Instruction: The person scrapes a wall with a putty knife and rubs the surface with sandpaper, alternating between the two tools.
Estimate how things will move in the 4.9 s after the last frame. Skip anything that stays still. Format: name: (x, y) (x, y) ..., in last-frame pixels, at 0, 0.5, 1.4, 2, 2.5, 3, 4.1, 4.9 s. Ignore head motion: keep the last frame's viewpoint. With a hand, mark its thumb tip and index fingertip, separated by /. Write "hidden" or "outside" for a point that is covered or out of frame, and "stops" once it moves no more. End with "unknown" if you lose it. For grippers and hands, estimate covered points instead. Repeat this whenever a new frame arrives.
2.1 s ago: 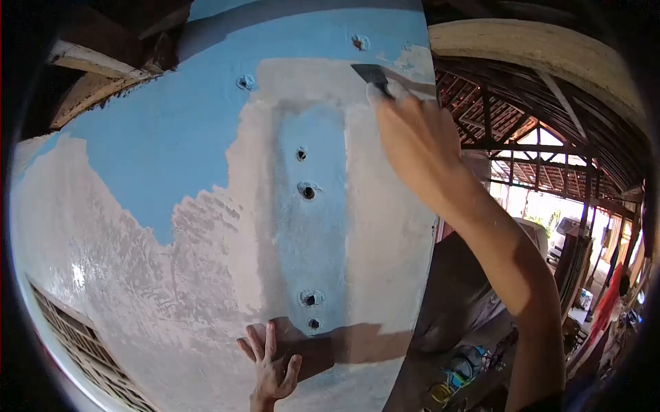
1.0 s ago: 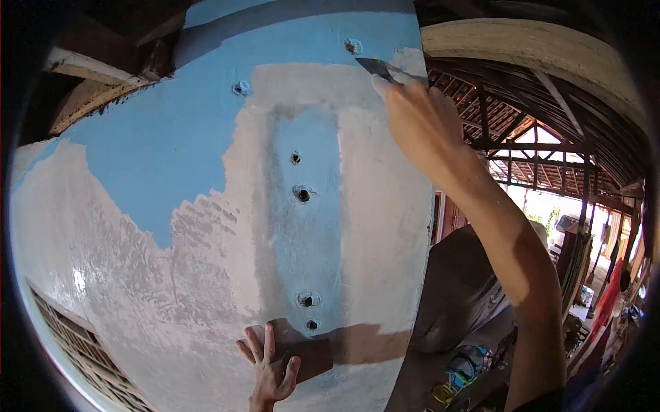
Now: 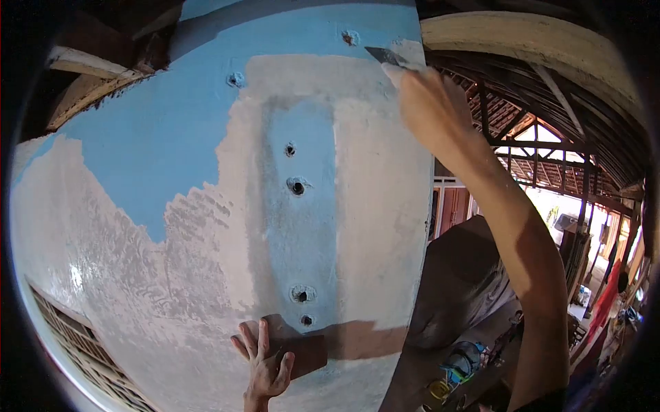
metal putty knife: (389, 58) (390, 56) (389, 55) (391, 43) (392, 43) (387, 24) (391, 45) (390, 50)
right hand: (414, 89)/(391, 69) (409, 84)/(403, 75) (412, 77)/(398, 64) (421, 72)/(421, 70) (415, 60)/(405, 50) (410, 38)/(401, 28) (412, 57)/(402, 48) (418, 75)/(406, 68)

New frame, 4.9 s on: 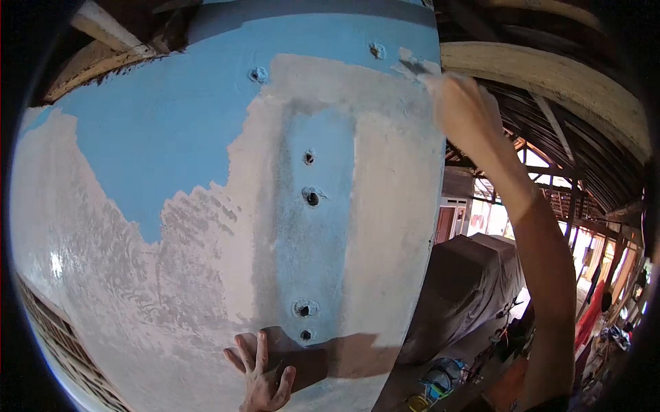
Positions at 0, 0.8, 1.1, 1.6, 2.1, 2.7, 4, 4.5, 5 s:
metal putty knife: (418, 70) (409, 77) (406, 77) (402, 59) (399, 60) (394, 79) (396, 52) (396, 54) (404, 78)
right hand: (443, 98)/(430, 89) (432, 98)/(419, 89) (429, 98)/(417, 89) (424, 81)/(414, 74) (427, 82)/(407, 66) (418, 103)/(402, 90) (420, 72)/(405, 61) (419, 71)/(404, 61) (428, 107)/(410, 90)

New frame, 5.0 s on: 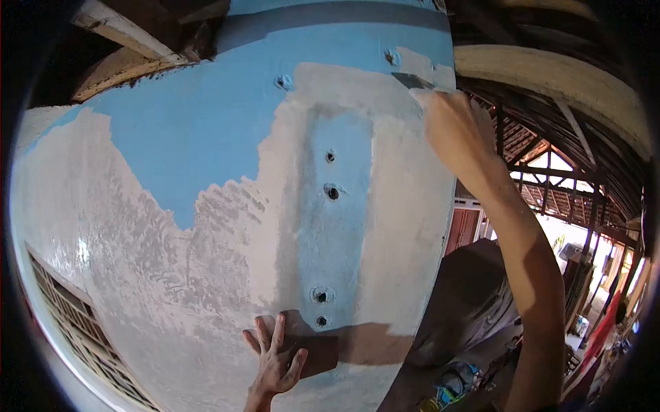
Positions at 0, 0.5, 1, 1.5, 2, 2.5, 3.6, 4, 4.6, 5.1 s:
metal putty knife: (415, 83) (417, 86) (418, 84) (407, 93) (401, 95) (392, 81) (392, 76) (395, 86) (398, 81) (399, 92)
right hand: (437, 111)/(421, 95) (438, 109)/(424, 98) (437, 109)/(429, 104) (429, 113)/(417, 96) (425, 120)/(418, 114) (416, 113)/(415, 115) (417, 106)/(408, 100) (417, 110)/(407, 102) (421, 105)/(410, 99) (420, 115)/(409, 106)

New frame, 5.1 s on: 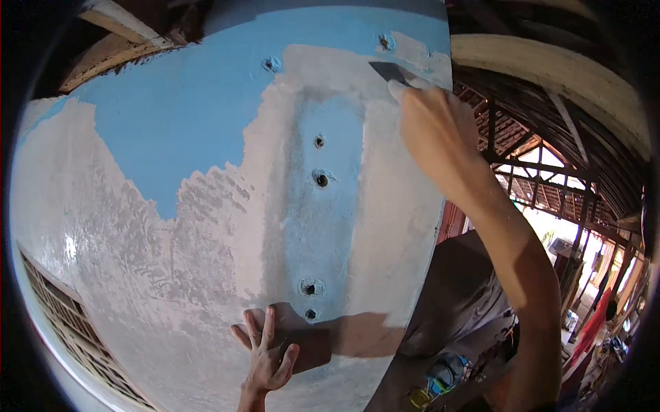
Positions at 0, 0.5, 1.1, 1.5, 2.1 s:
metal putty knife: (394, 75) (395, 56) (418, 152) (394, 72) (454, 116)
brown sandpaper sheet: (299, 348) (300, 349) (204, 277) (277, 77) (392, 84)
left hand: (294, 348)/(292, 351) (295, 348)/(293, 355) (192, 299)/(193, 266) (298, 72)/(289, 58) (427, 102)/(426, 83)
right hand: (416, 100)/(404, 90) (415, 89)/(415, 87) (434, 193)/(426, 163) (417, 109)/(399, 84) (469, 153)/(461, 129)

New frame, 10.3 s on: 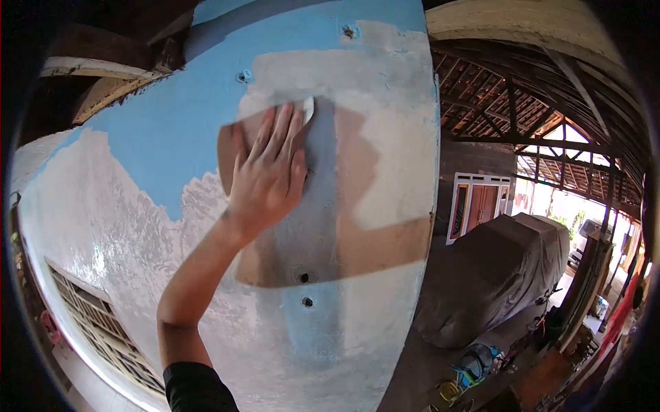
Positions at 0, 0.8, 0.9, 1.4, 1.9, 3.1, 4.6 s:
metal putty knife: hidden (341, 79) (336, 70) (332, 64) (328, 54) (318, 55) (313, 66)
brown sandpaper sheet: hidden (248, 168) (248, 168) (249, 177) (251, 186) (260, 308) (270, 323)

